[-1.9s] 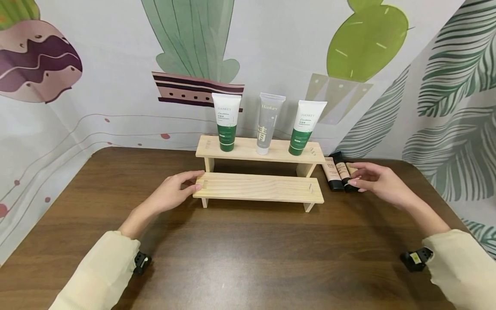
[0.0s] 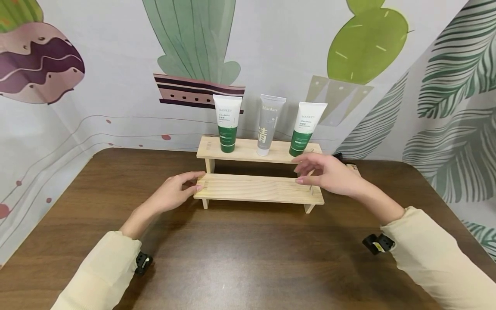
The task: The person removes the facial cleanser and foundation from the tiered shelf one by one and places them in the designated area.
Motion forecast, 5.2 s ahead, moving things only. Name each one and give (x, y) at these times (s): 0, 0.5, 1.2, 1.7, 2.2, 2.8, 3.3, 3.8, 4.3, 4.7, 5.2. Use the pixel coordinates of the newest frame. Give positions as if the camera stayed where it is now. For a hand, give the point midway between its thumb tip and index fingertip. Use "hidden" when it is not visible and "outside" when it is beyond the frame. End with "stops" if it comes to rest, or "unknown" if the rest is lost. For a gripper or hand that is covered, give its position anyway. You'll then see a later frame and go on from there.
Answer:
white and green cleanser tube: (228, 123) (228, 123) (228, 123) (228, 123) (228, 123) (228, 123) (228, 123) (228, 124) (229, 128) (230, 133) (233, 140)
right hand: (295, 173) (272, 171) (244, 158) (237, 147) (234, 142) (232, 135) (232, 131) (231, 132) (232, 137) (234, 143) (239, 149)

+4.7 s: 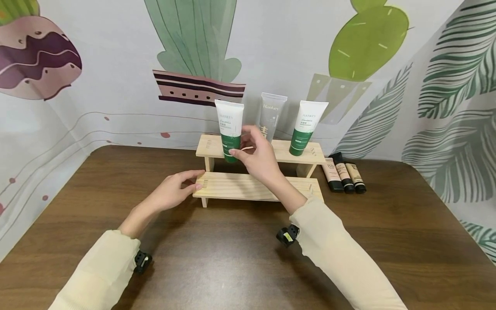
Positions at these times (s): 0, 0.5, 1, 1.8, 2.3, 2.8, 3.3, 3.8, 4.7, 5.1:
white and green cleanser tube: (230, 131) (233, 138) (248, 146) (285, 154) (313, 162) (340, 174) (349, 203) (350, 212) (348, 219) (348, 220)
right hand: (234, 141) (239, 148) (255, 154) (292, 162) (320, 169) (345, 182) (356, 210) (357, 219) (359, 221) (356, 218)

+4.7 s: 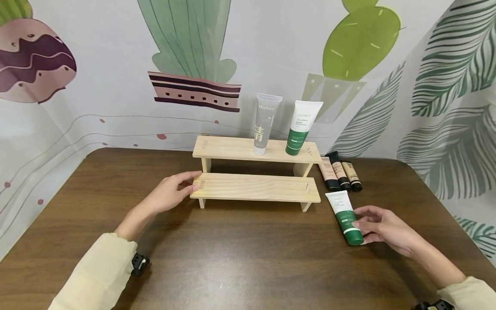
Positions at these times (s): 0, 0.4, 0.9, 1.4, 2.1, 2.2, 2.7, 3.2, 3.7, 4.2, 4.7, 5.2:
right hand: (355, 220) (353, 216) (351, 213) (355, 213) (359, 191) (358, 188) (338, 177) (307, 173) (284, 159) (271, 146) (266, 140) (266, 136)

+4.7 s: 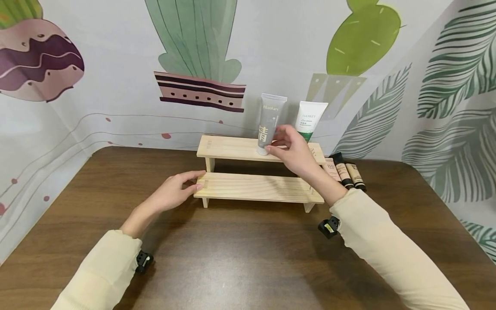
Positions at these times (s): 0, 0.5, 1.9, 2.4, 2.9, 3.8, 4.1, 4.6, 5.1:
translucent gray cleanser tube: (268, 124) (268, 124) (273, 147) (286, 163) (309, 174) (367, 198) (372, 209) (373, 217) (372, 220)
right hand: (270, 140) (270, 136) (278, 160) (293, 173) (316, 183) (372, 206) (378, 216) (380, 223) (378, 226)

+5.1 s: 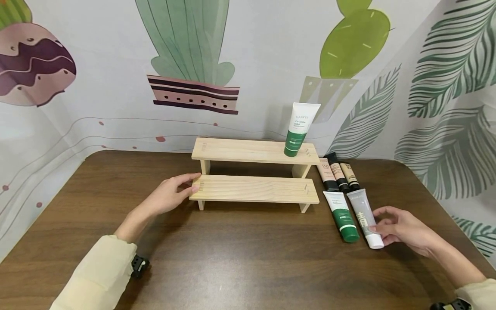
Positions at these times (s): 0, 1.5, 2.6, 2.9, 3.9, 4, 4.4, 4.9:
right hand: (373, 224) (370, 221) (344, 176) (330, 165) (303, 142) stops

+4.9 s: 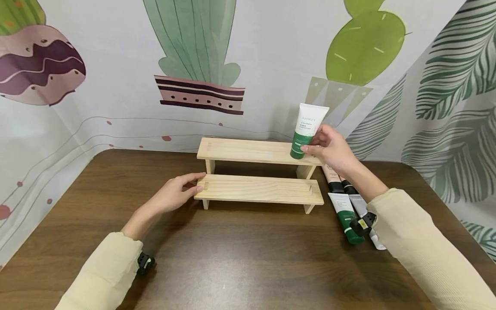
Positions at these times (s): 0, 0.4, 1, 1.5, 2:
white and green cleanser tube: (306, 131) (310, 134) (323, 146) (342, 160) (371, 183)
right hand: (305, 140) (310, 145) (325, 157) (347, 171) (377, 192)

